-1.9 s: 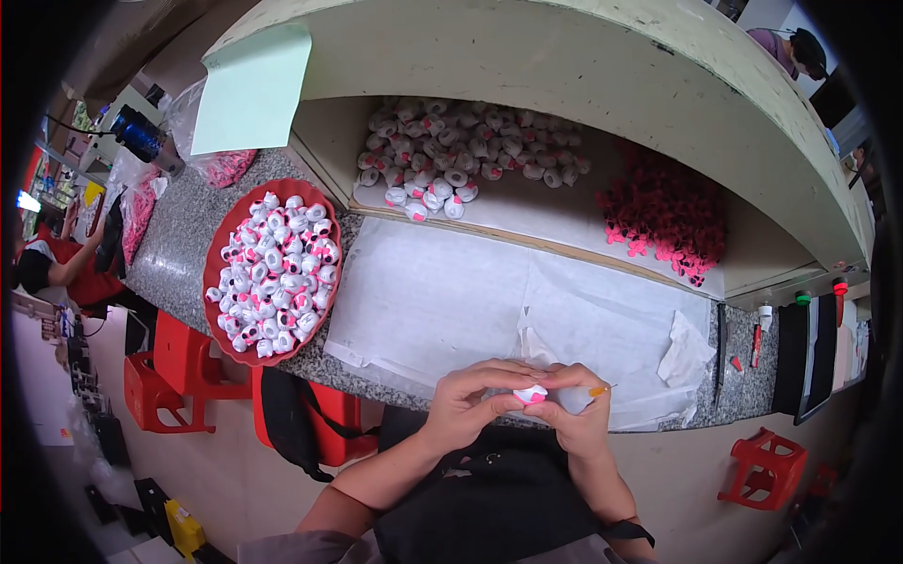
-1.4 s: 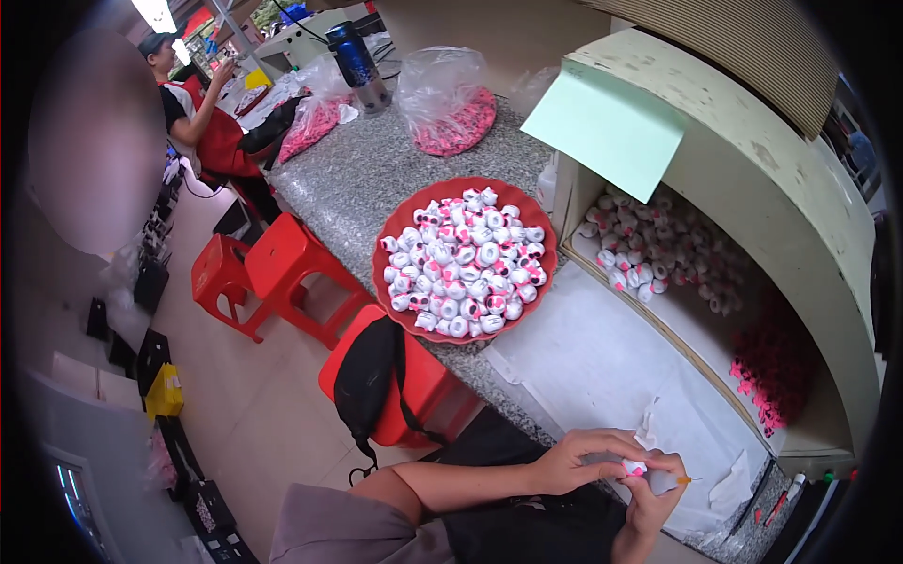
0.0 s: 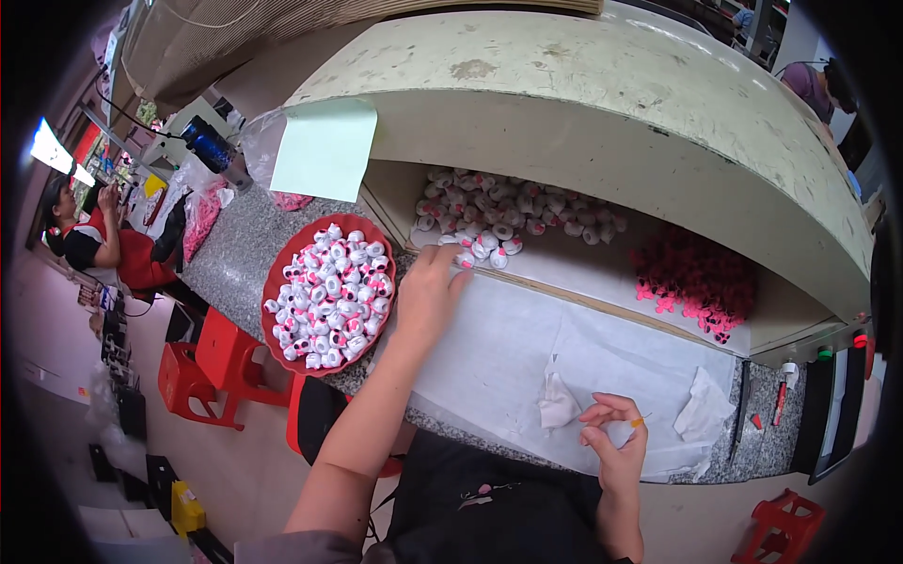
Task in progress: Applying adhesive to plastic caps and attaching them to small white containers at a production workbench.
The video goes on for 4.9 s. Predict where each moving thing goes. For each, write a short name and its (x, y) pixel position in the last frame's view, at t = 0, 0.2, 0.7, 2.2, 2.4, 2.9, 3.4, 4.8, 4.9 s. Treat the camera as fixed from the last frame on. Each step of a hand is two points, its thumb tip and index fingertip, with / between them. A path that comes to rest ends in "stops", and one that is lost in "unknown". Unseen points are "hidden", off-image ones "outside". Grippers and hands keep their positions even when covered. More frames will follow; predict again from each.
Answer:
glue bottle with orange needle tip: (619, 431) (618, 431) (582, 412) (582, 471) (582, 469) (583, 472) (573, 470) (595, 389) (598, 396)
small white and pink toy head: (464, 259) (463, 276) (536, 395) (527, 404) (526, 402) (528, 404) (529, 408) (537, 405) (536, 408)
left hand: (460, 274)/(457, 251) (472, 289)/(469, 269) (543, 410)/(558, 382) (521, 422)/(529, 386) (522, 421)/(528, 386) (524, 421)/(530, 387) (526, 426)/(537, 395) stops
right hand: (585, 430)/(598, 398) (589, 437)/(607, 402) (576, 424)/(580, 390) (543, 481)/(595, 466) (543, 478)/(595, 464) (544, 482)/(596, 466) (537, 481)/(587, 464) (559, 398)/(558, 394) (563, 399)/(563, 395)

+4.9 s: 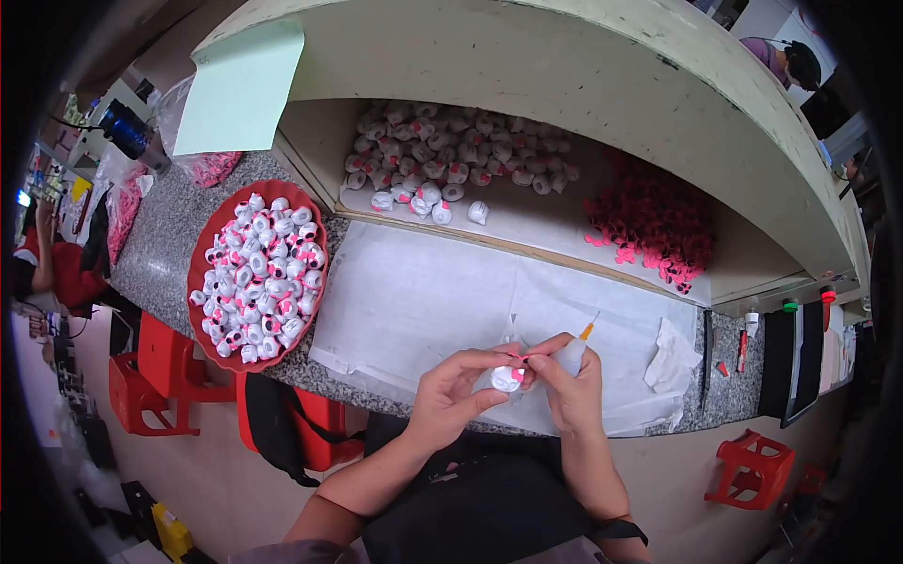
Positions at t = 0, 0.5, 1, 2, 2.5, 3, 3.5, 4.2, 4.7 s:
glue bottle with orange needle tip: (570, 357) (569, 391) (553, 401) (557, 390) (534, 382) (580, 386) (633, 392) (579, 445) (581, 443)
small white and pink toy head: (508, 378) (510, 382) (510, 397) (515, 390) (255, 302) hidden hidden hidden hidden
small white and pink toy head: (478, 211) (478, 211) (478, 211) (478, 211) (478, 211) (501, 273) (526, 348) (515, 373) (513, 373)
small pink and black plastic cap: (525, 360) (513, 392) (514, 404) (522, 396) hidden hidden hidden hidden hidden
left hand: (504, 396)/(503, 362) (503, 397)/(509, 374) (497, 411)/(507, 384) (501, 403)/(514, 381) (262, 320)/(251, 300) (460, 234)/(483, 214) (518, 363)/(525, 333) (509, 391)/(513, 351) (504, 392)/(508, 351)
right hand: (533, 363)/(532, 359) (527, 394)/(535, 387) (505, 417)/(518, 386) (507, 408)/(530, 380) (496, 390)/(497, 346) (569, 401)/(585, 360) (621, 402)/(645, 381) (536, 459)/(592, 438) (540, 455)/(593, 437)

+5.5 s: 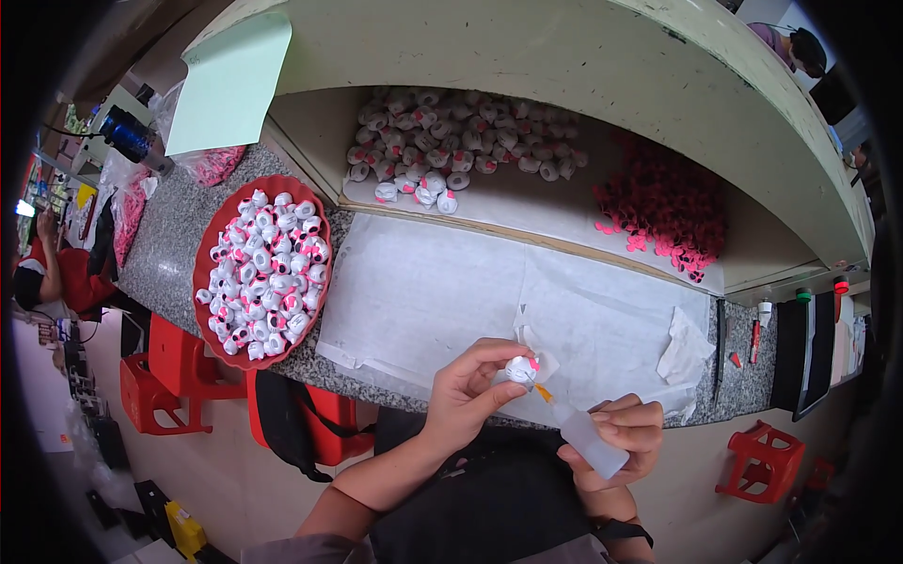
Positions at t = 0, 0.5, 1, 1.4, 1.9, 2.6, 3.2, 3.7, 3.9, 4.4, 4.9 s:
glue bottle with orange needle tip: (594, 438) (595, 438) (632, 251) (618, 277) (582, 379) (574, 387) (568, 390) (484, 391) (543, 373) (616, 389) (641, 370)
small white and pink toy head: (522, 369) (524, 368) (469, 333) (481, 336) (524, 363) (530, 389) (523, 393) (409, 384) (225, 313) hidden hidden
small pink and black plastic cap: hidden hidden hidden (585, 265) (525, 376) (534, 394) (533, 398) hidden hidden hidden hidden
left hand: (520, 390)/(522, 351) (523, 388)/(528, 353) (470, 353)/(458, 315) (481, 356)/(471, 319) (515, 376)/(521, 350) (519, 399)/(530, 374) (510, 410)/(520, 384) (400, 398)/(398, 382) (250, 324)/(232, 303) (583, 155)/(592, 134) (534, 321)/(546, 300)

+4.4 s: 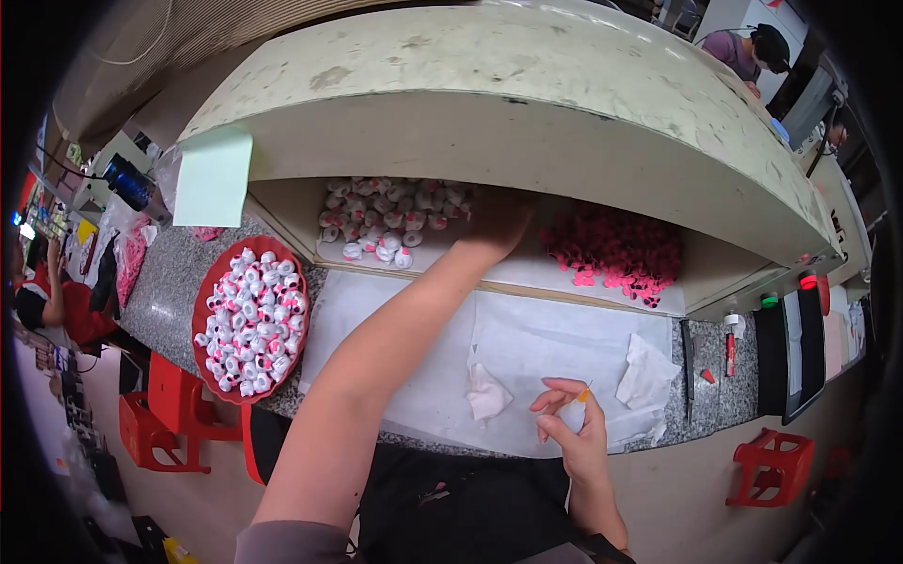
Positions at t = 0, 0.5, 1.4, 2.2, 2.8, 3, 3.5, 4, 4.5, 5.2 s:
glue bottle with orange needle tip: (571, 415) (589, 395) (537, 458) (535, 460) (536, 459) (531, 458) (581, 359) (566, 249) (560, 413) (535, 420)
small white and pink toy head: hidden (487, 352) (480, 397) (481, 399) (478, 400) (479, 399) (447, 373) (448, 373) (474, 388) (486, 411)
small pink and black plastic cap: hidden hidden hidden hidden hidden hidden hidden hidden (507, 404) (489, 417)
left hand: (535, 201)/(541, 180) (478, 355)/(490, 336) (475, 416)/(474, 380) (477, 418)/(477, 382) (481, 419)/(478, 390) (480, 418)/(479, 391) (450, 394)/(440, 358) (449, 392)/(439, 356) (473, 404)/(467, 376) (477, 424)/(479, 398)
right hand: (542, 420)/(551, 387) (580, 408)/(593, 388) (502, 473)/(549, 453) (503, 472)/(548, 453) (500, 470)/(548, 450) (499, 472)/(544, 452) (561, 365)/(580, 348) (561, 257)/(569, 242) (515, 410)/(523, 402) (497, 424)/(514, 396)

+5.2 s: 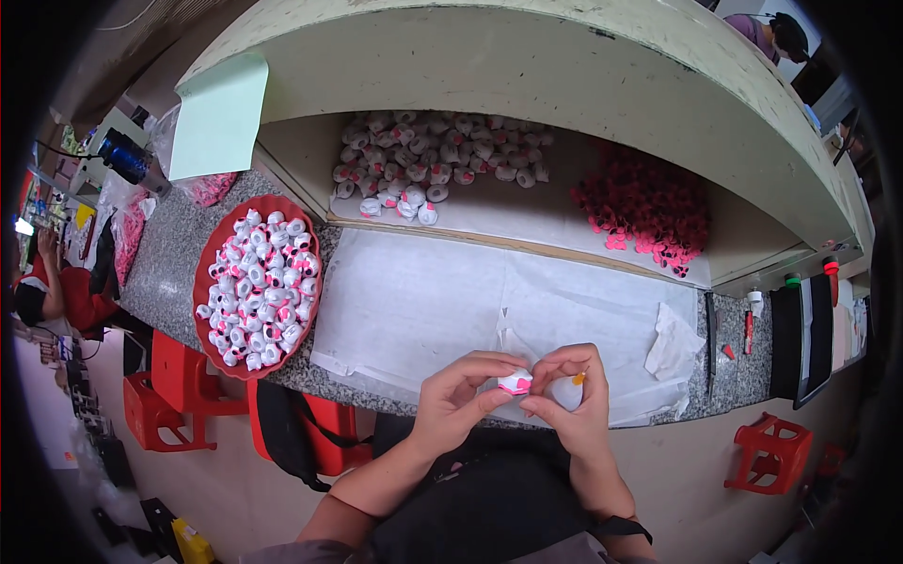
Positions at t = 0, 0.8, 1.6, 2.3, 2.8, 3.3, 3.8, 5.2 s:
glue bottle with orange needle tip: (566, 392) (553, 384) (588, 379) (612, 381) (601, 431) (575, 440) (577, 439) (581, 426)
small white and pink toy head: hidden hidden hidden (534, 302) (511, 364) stops
left hand: (506, 397)/(509, 368) (496, 390)/(503, 370) (359, 238)/(364, 211) (521, 306)/(531, 285) (505, 383)/(506, 345) unknown
right hand: (525, 396)/(544, 366) (505, 393)/(523, 374) (551, 381)/(557, 346) (597, 397)/(610, 367) (569, 454)/(621, 419) (533, 463)/(597, 435) (534, 460)/(597, 437) (550, 440)/(607, 414)

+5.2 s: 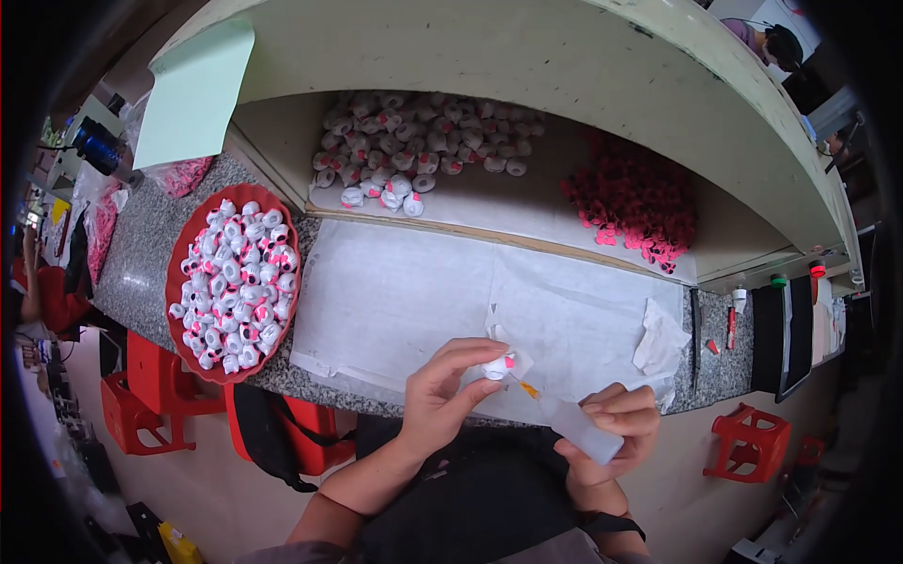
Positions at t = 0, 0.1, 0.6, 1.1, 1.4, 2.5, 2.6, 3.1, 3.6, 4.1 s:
glue bottle with orange needle tip: (580, 427) (600, 397) (571, 194) (546, 346) (572, 365) (558, 399) (558, 399) (533, 370) (575, 371) (609, 377)
small white and pink toy head: (498, 367) (474, 350) (443, 337) (507, 351) (496, 362) (510, 394) (510, 392) (480, 365) hidden hidden
small pink and black plastic cap: hidden hidden hidden (506, 322) (517, 359) (515, 401) (514, 399) (487, 371) hidden hidden
left hand: (494, 385)/(498, 353) (478, 374)/(474, 339) (447, 359)/(436, 322) (504, 374)/(500, 332) (496, 384)/(492, 344) (497, 405)/(506, 379) (495, 405)/(505, 379) (462, 376)/(469, 353) (316, 226)/(321, 198) (531, 212)/(540, 201)
right hand: (549, 443)/(605, 415) (572, 401)/(617, 374) (572, 199)/(573, 185) (518, 343)/(515, 317) (527, 365)/(532, 356) (506, 412)/(519, 382) (505, 410)/(518, 385) (486, 386)/(491, 343) (540, 377)/(550, 334) (594, 393)/(600, 364)

